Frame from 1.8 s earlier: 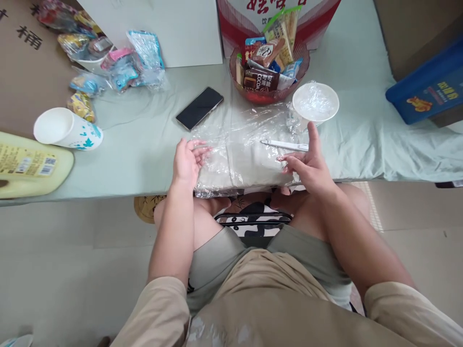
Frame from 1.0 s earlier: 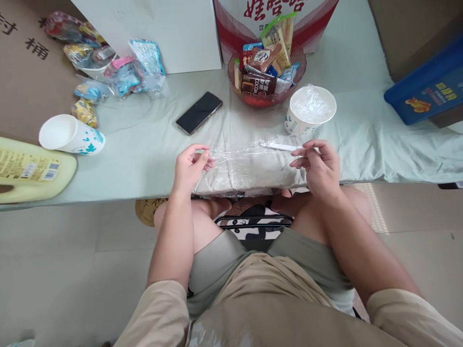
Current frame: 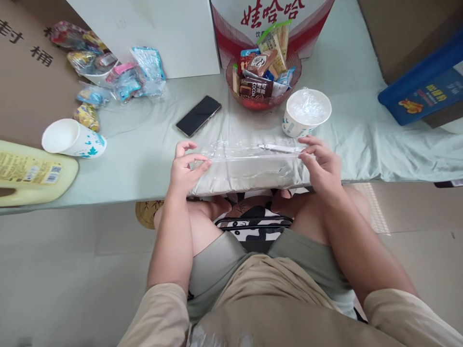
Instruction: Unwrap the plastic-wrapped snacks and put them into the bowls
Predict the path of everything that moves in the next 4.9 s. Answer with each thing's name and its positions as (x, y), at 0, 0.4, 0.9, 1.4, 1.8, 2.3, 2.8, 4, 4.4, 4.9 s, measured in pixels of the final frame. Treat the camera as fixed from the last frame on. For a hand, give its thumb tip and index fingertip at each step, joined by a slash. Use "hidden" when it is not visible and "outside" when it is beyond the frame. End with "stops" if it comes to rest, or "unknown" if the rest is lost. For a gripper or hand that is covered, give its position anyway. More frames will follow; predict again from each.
clear plastic wrap sheet: (250, 164) (246, 169) (259, 171) (268, 221) (264, 193) (251, 170) (247, 181) (249, 186) (250, 180) (245, 182)
left hand: (213, 162)/(206, 163) (199, 147)/(196, 157) (213, 164)/(208, 151) (240, 168)/(239, 162) (196, 155)/(232, 152) (248, 173)/(250, 168) (244, 172)/(243, 164) (232, 183)/(243, 187) (227, 162)/(239, 178) (228, 162)/(237, 176)
right hand: (299, 153)/(299, 161) (290, 164)/(291, 157) (317, 152)/(301, 148) (276, 180)/(263, 167) (274, 191)/(264, 193) (266, 170)/(259, 163) (261, 182)/(251, 172) (273, 189)/(262, 173) (277, 181)/(271, 191) (266, 186)/(254, 185)

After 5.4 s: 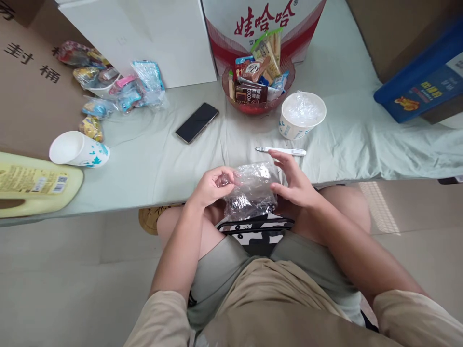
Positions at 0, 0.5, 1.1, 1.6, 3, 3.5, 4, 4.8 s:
clear plastic wrap sheet: (250, 190) (253, 179) (252, 174) (259, 179) (293, 77) hidden hidden (306, 109)
white paper bowl with teal print: (302, 116) (302, 116) (302, 116) (302, 116) (302, 116) (302, 116) (302, 116) (308, 107)
left hand: (236, 187)/(231, 183) (238, 179)/(231, 159) (239, 175)/(241, 172) (246, 180)/(242, 172) (283, 93)/(280, 92) (296, 123)/(301, 119) (293, 124)/(300, 122) (246, 162)/(249, 152)
right hand: (267, 186)/(265, 159) (266, 177)/(268, 152) (270, 175)/(271, 174) (275, 178)/(276, 168) (281, 159)/(278, 162) (274, 165)/(271, 169) (269, 169)/(266, 172) (302, 124)/(303, 127)

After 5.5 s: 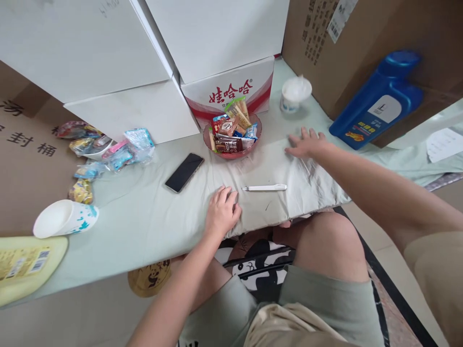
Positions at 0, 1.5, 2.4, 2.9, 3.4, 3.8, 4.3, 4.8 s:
white paper bowl with teal print: (66, 219) (66, 219) (254, 108) (289, 137) stops
pink and blue snack packets: (116, 149) (116, 149) (116, 149) (116, 149) (116, 149) (118, 151) (129, 161) (102, 183)
blue snack in loose plastic wrap: (122, 159) (122, 159) (122, 159) (122, 159) (122, 159) (122, 159) (142, 165) (137, 190)
left hand: (235, 204)/(237, 193) (152, 199)/(149, 191) (247, 141)/(245, 143) (248, 164)/(252, 155) (122, 189)/(117, 181) (130, 164)/(110, 148) (132, 169)/(125, 156) (88, 179)/(98, 184)
right hand: (284, 149)/(289, 138) (214, 208)/(214, 200) (213, 209)/(214, 203) (215, 209)/(215, 203) (215, 211)/(215, 207) (216, 210)/(213, 206) (217, 210)/(215, 206) (219, 210)/(217, 206)

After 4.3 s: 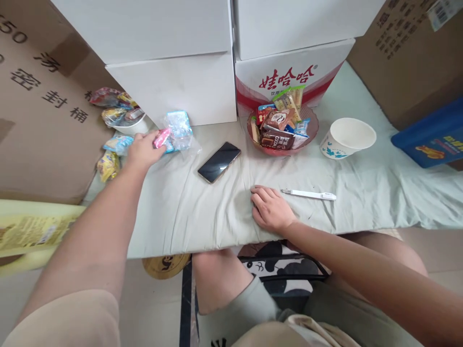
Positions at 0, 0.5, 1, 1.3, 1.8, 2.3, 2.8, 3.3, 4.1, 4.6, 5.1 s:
pink and blue snack packets: (162, 138) (141, 158) (197, 179) (258, 186) (243, 181) (266, 194) (273, 189) (265, 190) (272, 205) (270, 206) (276, 198)
clear plastic wrap sheet: hidden hidden hidden hidden hidden hidden hidden hidden (258, 195) (256, 200) (284, 198)
slim white utility knife: (309, 195) (309, 195) (309, 195) (309, 195) (309, 195) (312, 196) (286, 198) (324, 191) (325, 195) stops
blue snack in loose plastic wrap: (174, 145) (169, 167) stops
left hand: (166, 147)/(159, 131) (129, 151)/(136, 158) (172, 169)/(195, 167) (261, 201)/(253, 185) (239, 188)/(237, 176) (265, 207)/(252, 179) (267, 206)/(261, 178) (261, 198)/(257, 174) (252, 185)/(247, 179) (256, 194)/(252, 190) (243, 187)/(246, 187)
right hand: (254, 206)/(250, 202) (256, 207)/(253, 202) (257, 208)/(253, 202) (254, 207)/(251, 199) (256, 211)/(250, 200) (322, 205)/(318, 199) (303, 205)/(294, 197) (325, 196)/(321, 185) (287, 214)/(283, 209) (283, 215)/(266, 206) (322, 203)/(315, 189)

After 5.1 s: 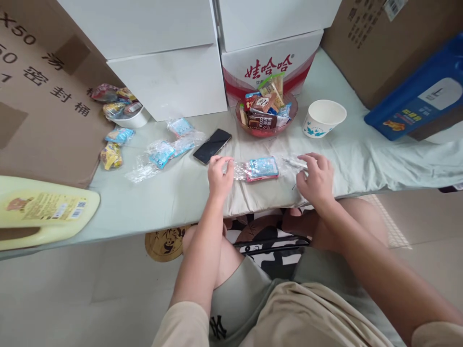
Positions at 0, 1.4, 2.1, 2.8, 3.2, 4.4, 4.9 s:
pink and blue snack packets: (261, 170) (258, 177) (282, 161) (273, 102) (259, 101) (270, 111) (266, 112)
clear plastic wrap sheet: (268, 170) (252, 198) (255, 190) (260, 184) (260, 186) (262, 186) (263, 189)
left hand: (232, 162)/(235, 162) (248, 169)/(249, 170) (231, 161)/(234, 166) (230, 159)/(232, 165) (233, 160)/(235, 165) (236, 161)/(237, 166) (237, 162)/(238, 167)
right hand: (300, 171)/(294, 160) (269, 185)/(261, 170) (276, 163)/(271, 160) (276, 109)/(274, 103) (256, 105)/(260, 92) (272, 117)/(271, 108) (258, 119)/(257, 116)

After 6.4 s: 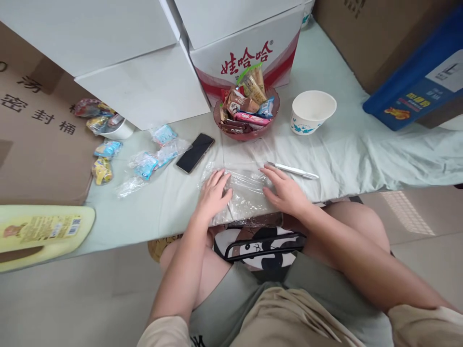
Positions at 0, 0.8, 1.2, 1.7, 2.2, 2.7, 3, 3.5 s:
clear plastic wrap sheet: (242, 193) (239, 197) (235, 199) (236, 196) (239, 218) (238, 204) (245, 195) (244, 188)
left hand: (229, 189)/(231, 176) (216, 191)/(219, 191) (199, 183)/(194, 184) (197, 175)/(195, 177) (224, 184)/(222, 184) (219, 195)/(216, 182) (206, 177)/(223, 177) (238, 191)/(232, 188)
right hand: (265, 187)/(257, 170) (265, 191)/(265, 193) (270, 189)/(270, 175) (268, 186)/(270, 164) (254, 206)/(248, 189) (249, 204)/(257, 207) (253, 190)/(259, 193) (254, 188)/(260, 191)

